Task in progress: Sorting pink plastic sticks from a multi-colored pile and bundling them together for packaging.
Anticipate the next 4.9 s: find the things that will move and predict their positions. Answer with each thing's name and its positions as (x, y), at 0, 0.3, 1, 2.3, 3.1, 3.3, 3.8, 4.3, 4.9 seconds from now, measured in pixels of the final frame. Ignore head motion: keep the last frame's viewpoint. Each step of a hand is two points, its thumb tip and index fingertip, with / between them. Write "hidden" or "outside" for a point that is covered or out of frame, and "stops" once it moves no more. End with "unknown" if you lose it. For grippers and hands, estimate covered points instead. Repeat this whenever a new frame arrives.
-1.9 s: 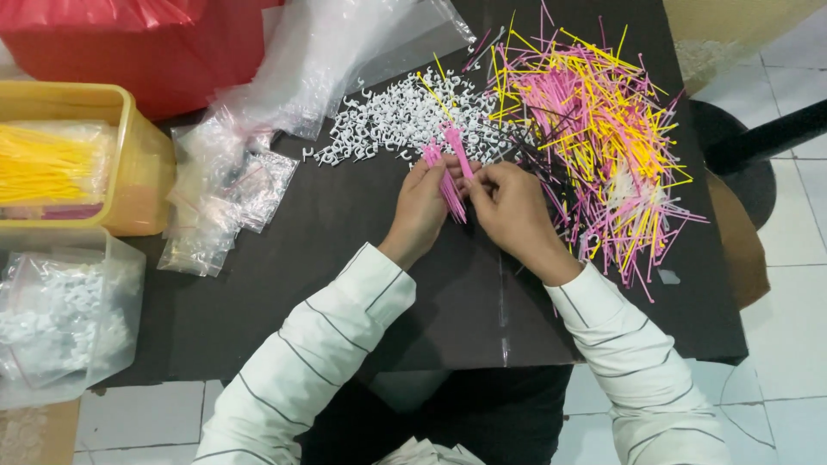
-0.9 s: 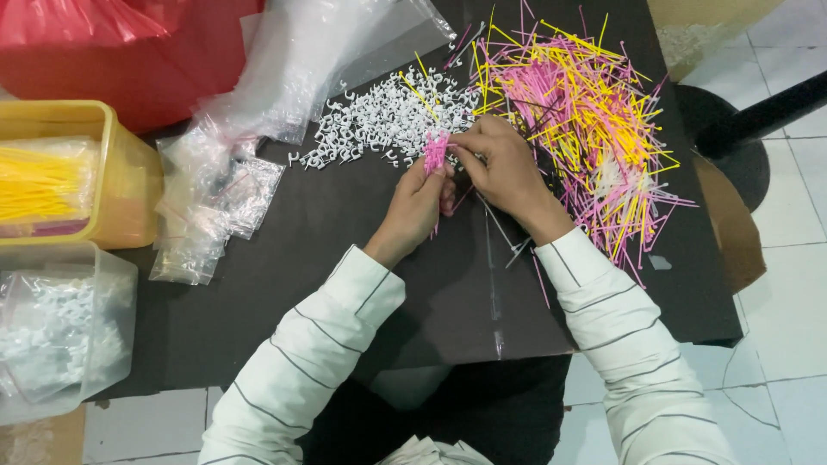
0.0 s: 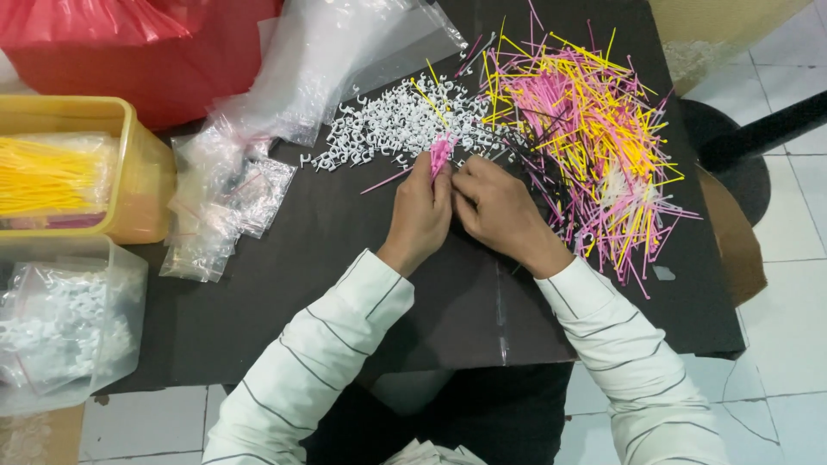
large bundle of pink sticks: (439, 165) (440, 164) (416, 169) (418, 180) (432, 219) (414, 243) (391, 259) (388, 262) (382, 256)
left hand: (445, 169)/(446, 176) (440, 165)/(451, 172) (403, 183)/(399, 184) (417, 149)/(428, 159) (413, 155)/(409, 144) (387, 180)/(382, 171) (379, 276)/(363, 242) (408, 330)/(384, 210) (402, 323)/(356, 214)
right hand: (454, 191)/(454, 196) (473, 166)/(461, 168) (463, 172)/(456, 168) (459, 175)/(439, 161) (422, 220)/(421, 236) (404, 239)/(404, 254) (429, 269)/(438, 258) (411, 247)/(391, 218) (408, 297)/(396, 258)

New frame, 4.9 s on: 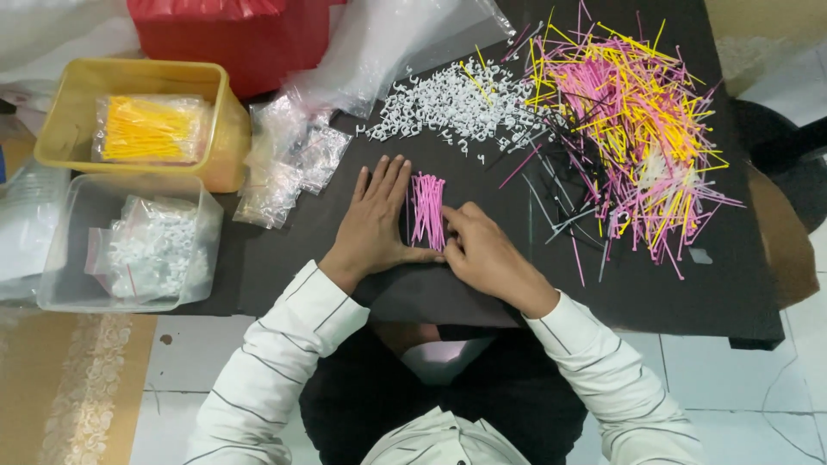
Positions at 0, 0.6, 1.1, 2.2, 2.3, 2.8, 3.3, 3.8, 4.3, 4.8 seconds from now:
large bundle of pink sticks: (428, 211) (427, 210) (427, 192) stops
medium bundle of pink sticks: hidden hidden hidden hidden hidden hidden (613, 84) (615, 84) (643, 67) (576, 93)
left hand: (443, 269)/(408, 167) (442, 262)/(435, 166) (486, 221)/(488, 190) (517, 135)/(517, 127) (516, 135)/(517, 127) (522, 135)/(525, 126) (610, 97)/(596, 81) (594, 91)/(588, 101) (670, 68)/(633, 62) (573, 75)/(586, 82)
right hand: (450, 244)/(442, 211) (451, 242)/(440, 207) (582, 229)/(583, 205) (581, 88)/(601, 89) (586, 89)/(604, 92) (622, 64)/(627, 66) (628, 69)/(624, 77) (636, 86)/(630, 85) (641, 79)/(635, 75) (623, 89)/(619, 74)

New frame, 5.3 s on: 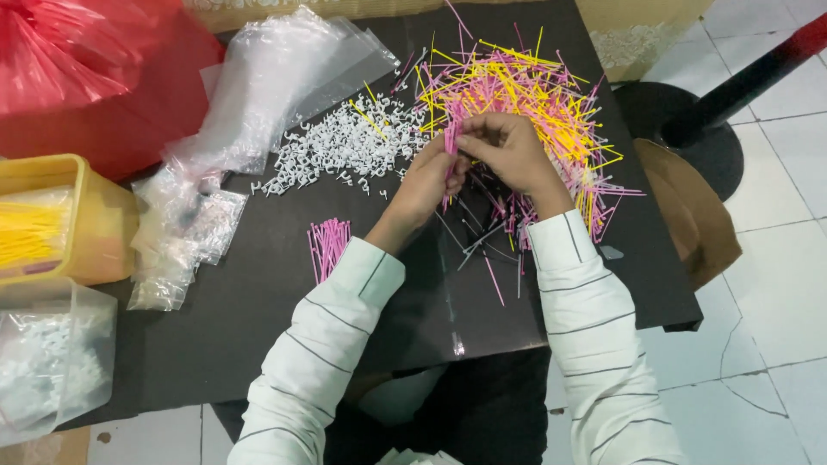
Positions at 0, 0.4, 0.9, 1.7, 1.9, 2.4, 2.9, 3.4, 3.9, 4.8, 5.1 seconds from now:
medium bundle of pink sticks: (450, 152) (457, 151) (448, 150) (451, 174) (456, 171) (462, 159) (465, 158) (463, 153) (447, 148) (458, 162) (462, 162)
single yellow stick: hidden hidden hidden hidden hidden hidden hidden (512, 132) (489, 145) hidden hidden
left hand: (458, 155)/(469, 147) (459, 152)/(477, 157) (449, 153)/(469, 155) (459, 172)/(474, 170) (461, 166)/(479, 165) (464, 168)/(481, 170) (454, 170)/(467, 166) (460, 165)/(474, 169) (445, 154)/(461, 159) (457, 150)/(477, 157) (471, 170)/(478, 167)
right hand: (458, 141)/(455, 124) (461, 133)/(463, 132) (502, 112)/(499, 113) (455, 140)/(443, 132) (464, 142)/(453, 132) (469, 137)/(459, 121) (473, 141)/(472, 140) (531, 107)/(527, 113) (511, 121)/(511, 121) (479, 135)/(483, 149) (469, 137)/(476, 152)

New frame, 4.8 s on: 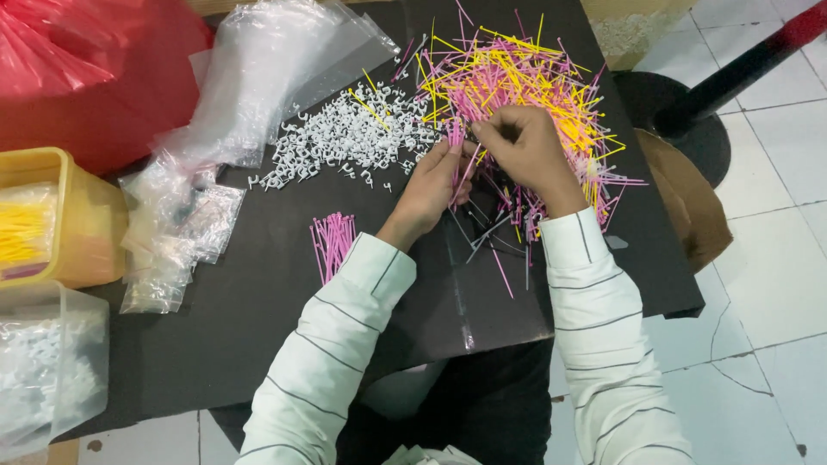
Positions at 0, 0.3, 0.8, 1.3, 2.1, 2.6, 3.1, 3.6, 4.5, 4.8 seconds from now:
medium bundle of pink sticks: (457, 155) (462, 155) (462, 148) (453, 157) (463, 159) (453, 166) (434, 139) (456, 161) (428, 189) (380, 261)
left hand: (456, 142)/(476, 150) (470, 163)/(478, 160) (470, 165)/(478, 164) (458, 160)/(459, 171) (465, 162)/(483, 170) (461, 146)/(473, 157) (431, 123)/(451, 135) (466, 137)/(486, 147) (423, 166)/(441, 157) (303, 287)/(289, 257)
right hand: (479, 127)/(484, 141) (470, 129)/(477, 145) (470, 145)/(462, 141) (456, 158)/(457, 143) (520, 106)/(518, 90) (497, 120)/(478, 105) (443, 173)/(439, 182) (480, 147)/(444, 125) (435, 196)/(427, 203) (380, 260)/(381, 271)

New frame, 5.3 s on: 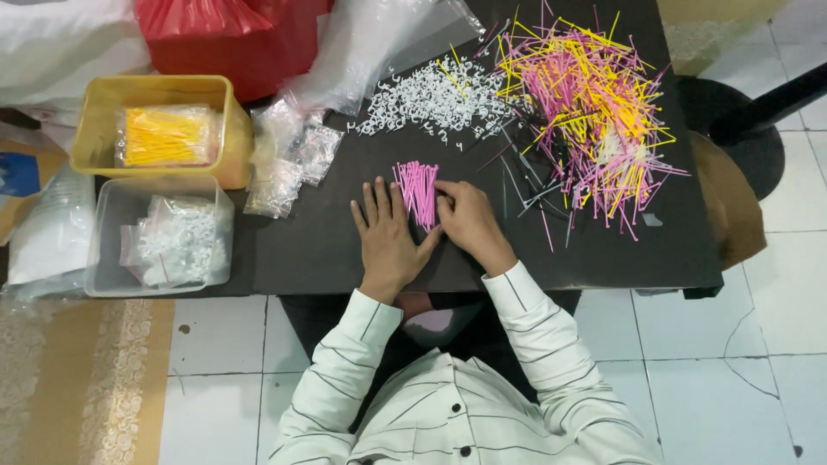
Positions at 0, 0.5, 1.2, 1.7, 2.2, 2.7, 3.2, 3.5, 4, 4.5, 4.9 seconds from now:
small bunch of pink sticks: hidden hidden hidden hidden hidden (603, 190) (519, 246) (500, 237) (491, 241) stops
single pink stick: (557, 204) (557, 204) (557, 204) (557, 204) (557, 204) (557, 204) (557, 204) (549, 218) (548, 237) (529, 258) (535, 251)
left hand: (443, 230)/(394, 188) (442, 238)/(398, 189) (464, 213)/(457, 181) (526, 205)/(526, 179) (522, 198)/(528, 179) (525, 202)/(534, 191) (523, 223)/(531, 231) (504, 216)/(513, 224) (495, 222)/(508, 229) (490, 222)/(503, 228) (489, 221)/(501, 226)
right hand: (443, 196)/(438, 185) (440, 209)/(429, 187) (514, 202)/(511, 192) (582, 198)/(595, 189) (595, 197)/(593, 196) (595, 194)/(593, 201) (538, 242)/(530, 230) (549, 241)/(551, 236) (537, 280)/(549, 263) (537, 294)/(534, 279) (548, 279)/(544, 271)

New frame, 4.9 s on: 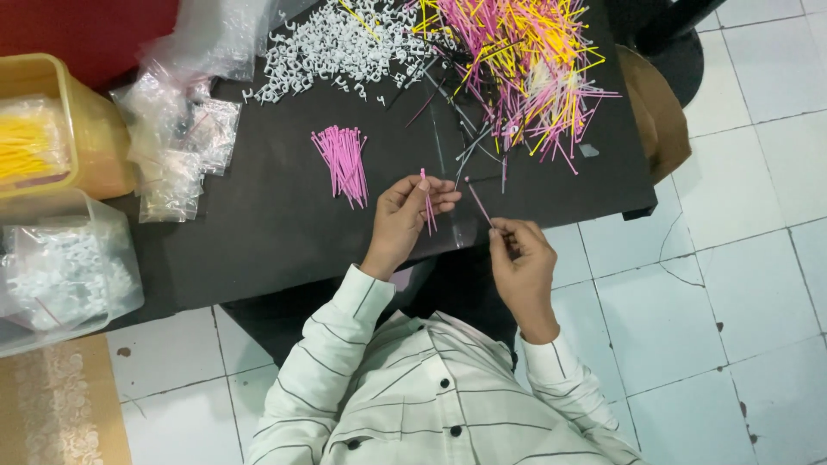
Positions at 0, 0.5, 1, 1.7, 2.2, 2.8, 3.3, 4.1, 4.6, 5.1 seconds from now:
small bunch of pink sticks: (428, 201) (421, 201) (401, 167) (368, 155) hidden hidden hidden hidden hidden hidden
single pink stick: (479, 204) (425, 189) hidden hidden hidden hidden hidden hidden hidden hidden
left hand: (427, 179)/(441, 182) (421, 183)/(435, 178) (396, 171)/(412, 163) (358, 159)/(350, 137) (375, 217)/(312, 117) (396, 228)/(319, 163) (401, 211)/(331, 142) (484, 185)/(468, 156) (481, 186)/(467, 165) (477, 188)/(466, 169)
right hand: (496, 231)/(492, 222) (434, 222)/(428, 213) (415, 182)/(420, 172) (384, 190)/(378, 202) (362, 166)/(368, 164) (355, 175)/(353, 153) (389, 177)/(381, 154) (577, 123)/(583, 122) (592, 112)/(599, 107) (602, 88)/(600, 87)

